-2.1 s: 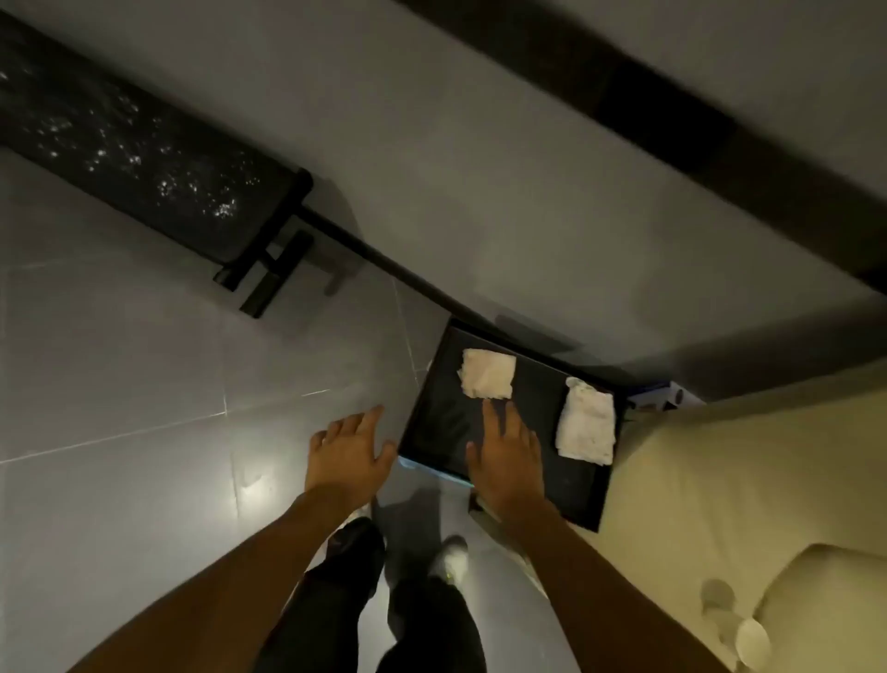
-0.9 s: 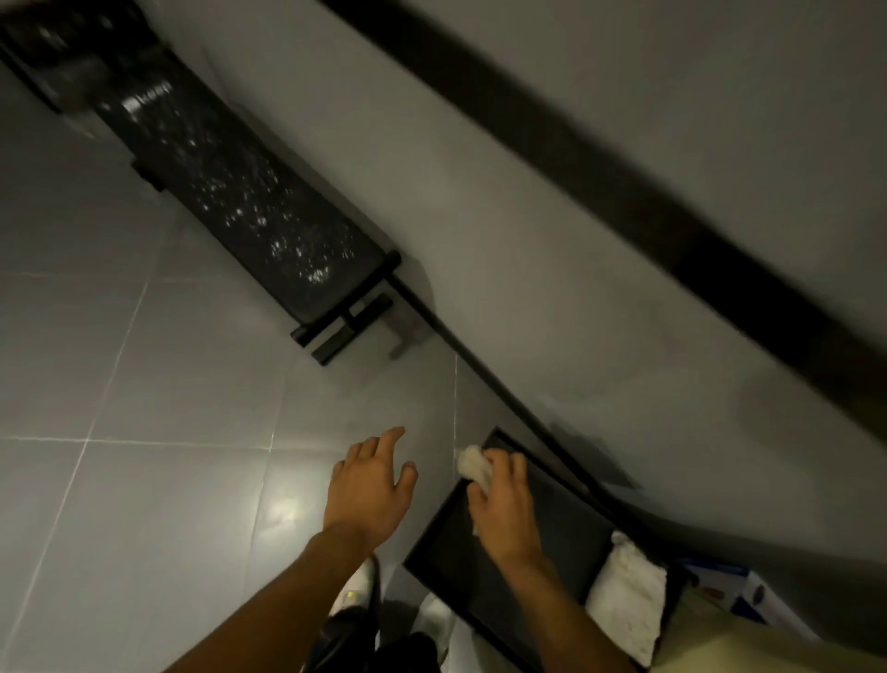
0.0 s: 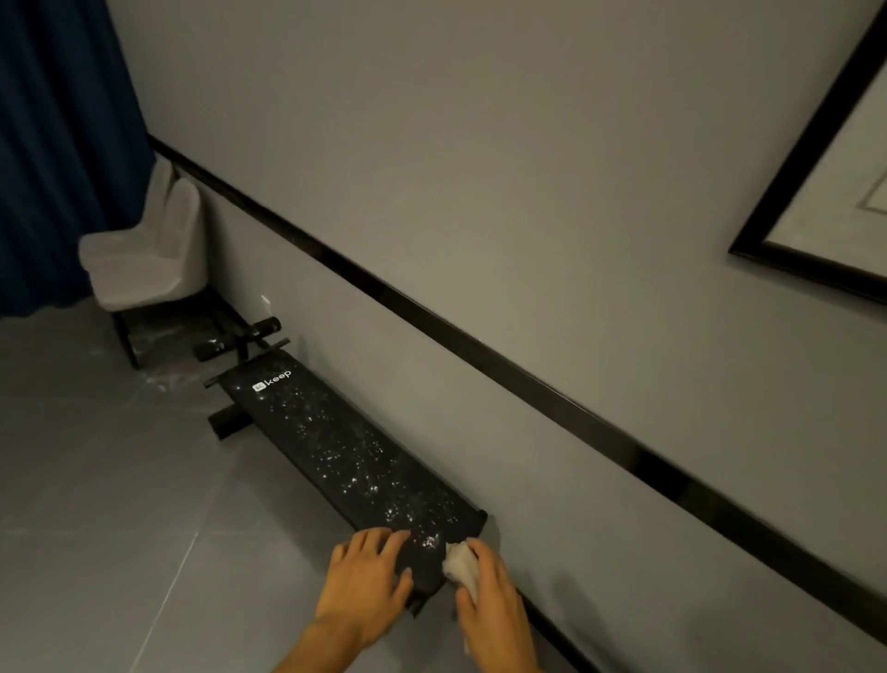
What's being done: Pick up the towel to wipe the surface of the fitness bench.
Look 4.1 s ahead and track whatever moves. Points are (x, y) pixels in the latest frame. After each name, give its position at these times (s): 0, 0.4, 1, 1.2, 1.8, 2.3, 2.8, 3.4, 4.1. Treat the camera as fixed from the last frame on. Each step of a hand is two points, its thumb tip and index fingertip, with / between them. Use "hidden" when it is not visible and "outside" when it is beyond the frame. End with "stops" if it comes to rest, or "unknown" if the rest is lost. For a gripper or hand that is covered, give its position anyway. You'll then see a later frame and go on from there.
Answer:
small off-white towel: (462, 568) (424, 500) (430, 497) (430, 520) (412, 562) (409, 559) (412, 559) (433, 539) (408, 556)
left hand: (412, 573)/(410, 540) (378, 497)/(379, 492) (408, 480)/(423, 470) (374, 527)/(393, 516) (365, 566)/(384, 562) stops
right hand: (460, 585)/(468, 536) (420, 515)/(438, 490) (426, 503)/(446, 497) (423, 527)/(443, 522) (410, 565)/(421, 562) (409, 561)/(416, 561) (412, 560)/(417, 557) (434, 535)/(441, 532) (407, 555)/(414, 554)

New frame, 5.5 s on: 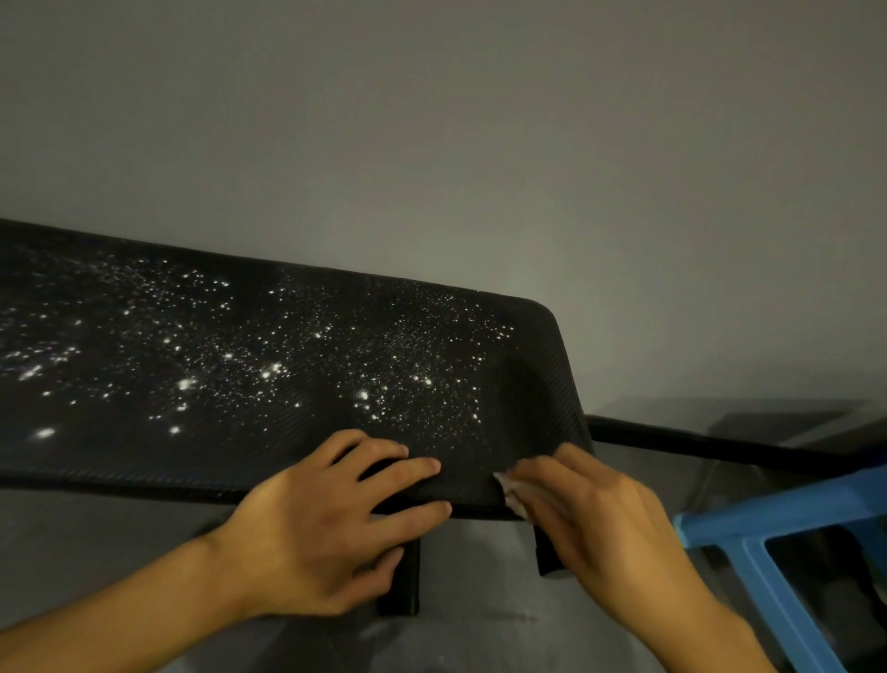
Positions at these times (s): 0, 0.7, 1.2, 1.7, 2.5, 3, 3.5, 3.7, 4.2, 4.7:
small off-white towel: (523, 494) (520, 321) (512, 321) (509, 353) (523, 368) (520, 364) (509, 341) (494, 317) (498, 333) (496, 321)
left hand: (399, 549)/(438, 502) (450, 527)/(483, 472) (452, 531)/(484, 473) (453, 530)/(486, 474) (454, 519)/(488, 473) (456, 511)/(490, 471) (458, 511)/(489, 468) (459, 507)/(491, 469) (457, 501)/(488, 467) (457, 492)/(490, 456)
right hand: (519, 494)/(507, 482) (511, 318)/(519, 316) (492, 321)/(500, 321) (492, 348)/(493, 348) (505, 364)/(506, 359) (509, 362)/(505, 355) (495, 337)/(495, 332) (483, 314)/(485, 312) (483, 332)/(486, 331) (480, 320)/(482, 318)

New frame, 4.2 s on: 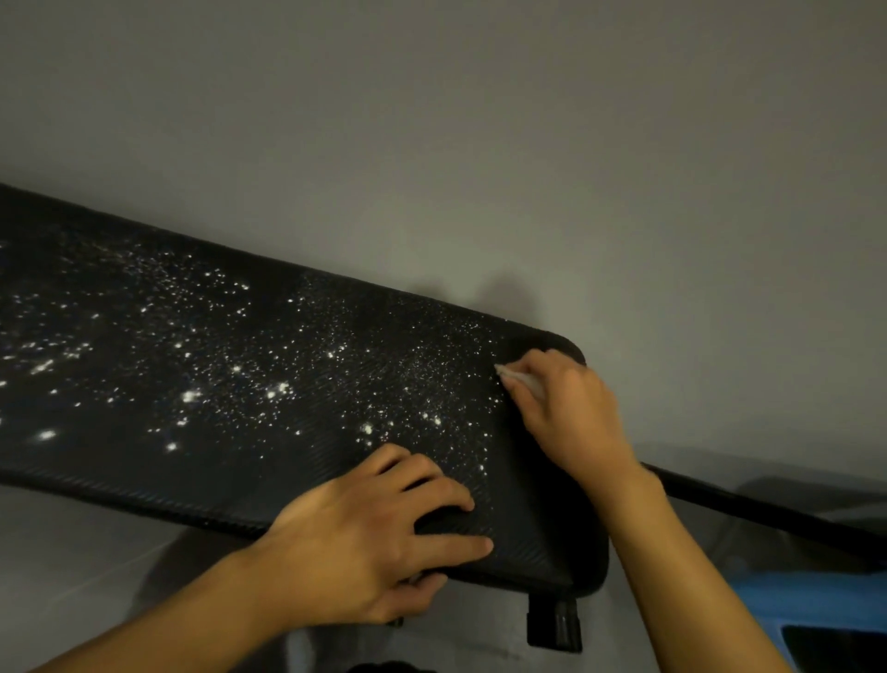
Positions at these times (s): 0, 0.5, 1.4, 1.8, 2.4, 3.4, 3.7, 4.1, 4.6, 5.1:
small off-white towel: (521, 379) (521, 365) (516, 398) (514, 414) (513, 405) (504, 462) (517, 421) (512, 413) (517, 461) (531, 485)
left hand: (448, 570)/(487, 538) (450, 558)/(492, 524) (454, 557)/(495, 523) (456, 552)/(495, 520) (455, 554)/(494, 522) (453, 550)/(491, 516) (455, 549)/(493, 517) (454, 551)/(491, 518) (453, 553)/(472, 509) (451, 554)/(465, 512)
right hand: (505, 377)/(509, 374) (504, 362)/(507, 358) (503, 395)/(498, 386) (498, 410)/(492, 397) (496, 400)/(494, 389) (487, 460)/(481, 454) (494, 419)/(495, 411) (494, 410)/(495, 409) (500, 459)/(500, 453) (516, 485)/(514, 470)

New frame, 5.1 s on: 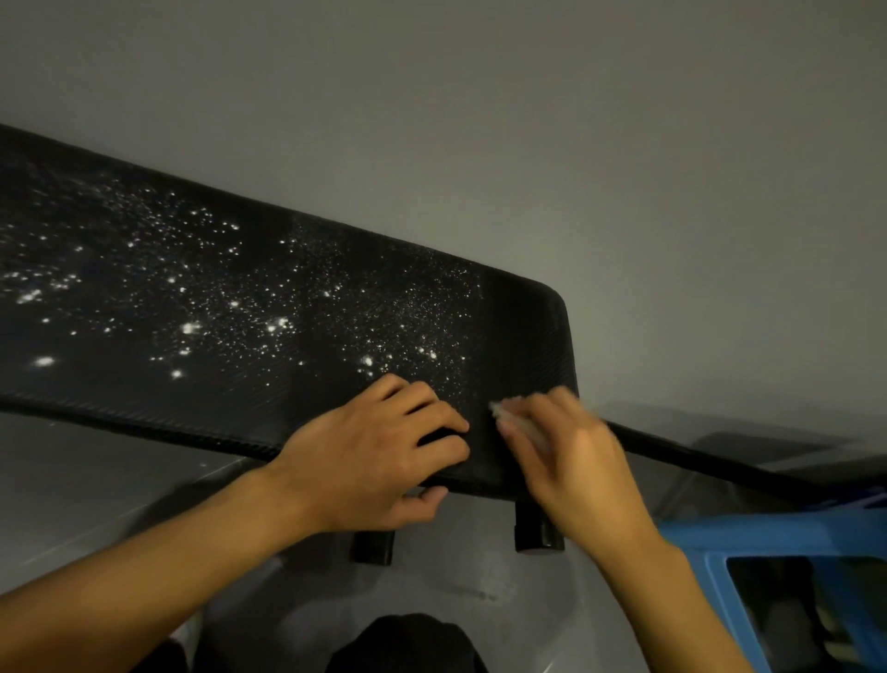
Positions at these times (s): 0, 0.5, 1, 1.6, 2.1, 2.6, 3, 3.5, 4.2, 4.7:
small off-white towel: (517, 423) (485, 379) (484, 371) (495, 320) (489, 266) (472, 255) (473, 263) (464, 250) (477, 326) (480, 333)
left hand: (443, 486)/(455, 449) (444, 485)/(452, 450) (442, 484)/(448, 449) (444, 479)/(451, 449) (445, 473)/(450, 448) stops
right hand: (504, 422)/(501, 410) (465, 378)/(473, 364) (467, 369)/(467, 367) (477, 314)/(483, 315) (476, 262)/(483, 266) (460, 249)/(468, 255) (459, 258)/(463, 262) (449, 247)/(452, 250) (461, 318)/(462, 315) (461, 328)/(463, 324)

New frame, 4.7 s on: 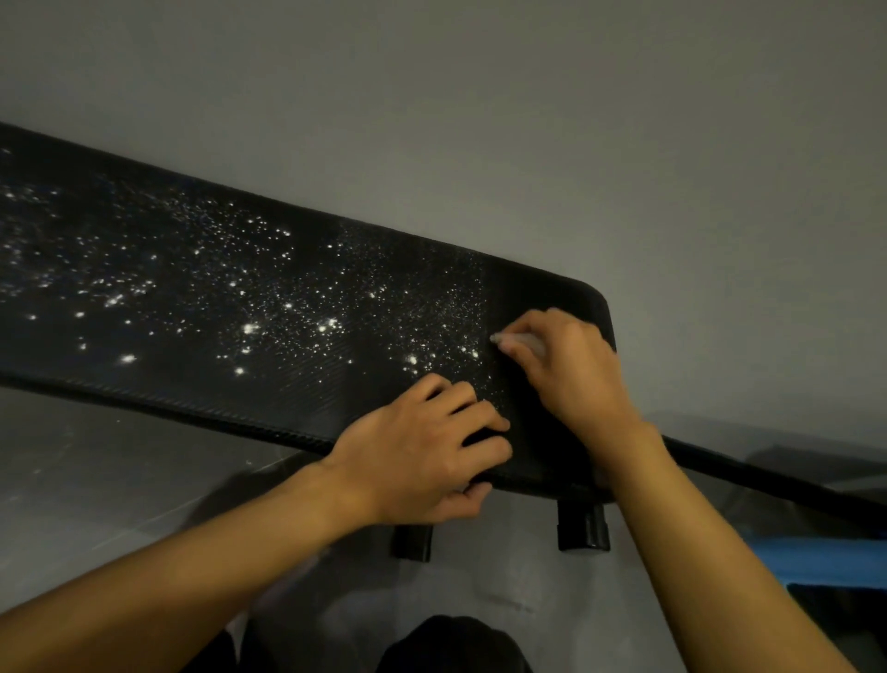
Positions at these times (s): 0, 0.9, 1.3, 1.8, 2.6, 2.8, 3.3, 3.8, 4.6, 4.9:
small off-white towel: (520, 341) (512, 350) (518, 368) (515, 399) (503, 356) (499, 428) (498, 433) (493, 401) (499, 350) (508, 378)
left hand: (488, 478)/(493, 446) (487, 473)/(490, 445) (462, 476)/(490, 441) (438, 499)/(479, 459) (440, 493)/(484, 454) (432, 489)/(486, 451) (432, 502)/(480, 451) (431, 502)/(482, 451) (431, 499)/(483, 448) (432, 494)/(483, 446)
right hand: (500, 336)/(502, 332) (494, 346)/(498, 339) (496, 367)/(499, 349) (496, 393)/(493, 384) (484, 348)/(488, 342) (482, 423)/(476, 412) (478, 431)/(475, 420) (472, 399)/(473, 390) (479, 346)/(483, 338) (487, 373)/(489, 363)

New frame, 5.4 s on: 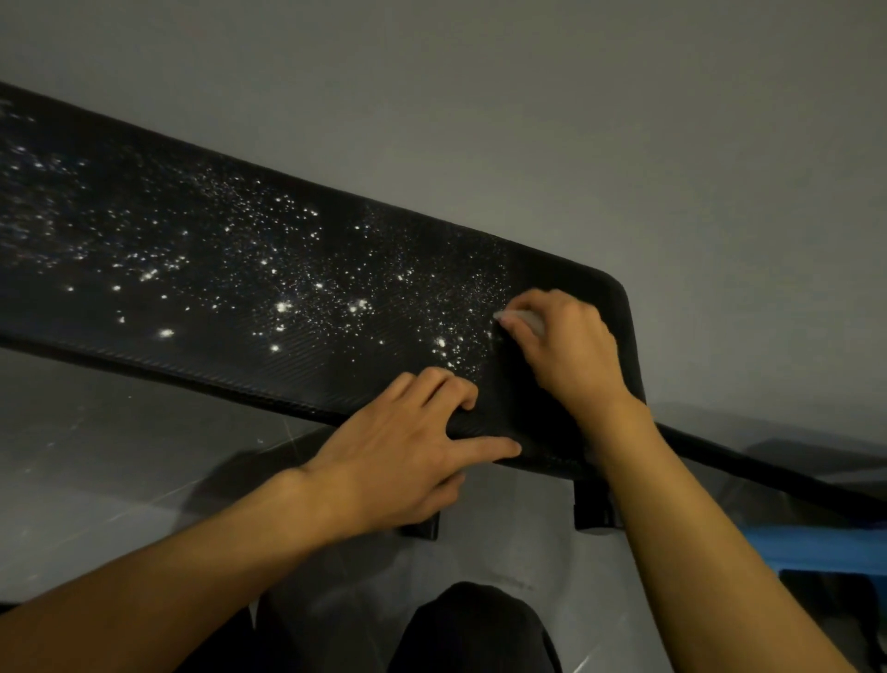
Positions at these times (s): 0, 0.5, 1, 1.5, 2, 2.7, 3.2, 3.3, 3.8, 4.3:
small off-white towel: (521, 319) (512, 311) (512, 309) (515, 316) (519, 298) (513, 244) (504, 268) (496, 292) (489, 351) (486, 368)
left hand: (461, 469)/(512, 429) (458, 454)/(515, 424) (475, 450)/(513, 423) (472, 450)/(511, 424) (472, 449)/(512, 422) (466, 453)/(512, 428) (469, 447)/(511, 426) (472, 447)/(511, 427) (467, 452)/(510, 427) (452, 460)/(505, 430)
right hand: (502, 314)/(506, 306) (495, 304)/(497, 295) (490, 304)/(493, 297) (495, 310)/(495, 304) (503, 294)/(503, 285) (500, 237)/(501, 238) (488, 261)/(491, 258) (481, 288)/(482, 282) (473, 344)/(471, 335) (465, 361)/(464, 350)

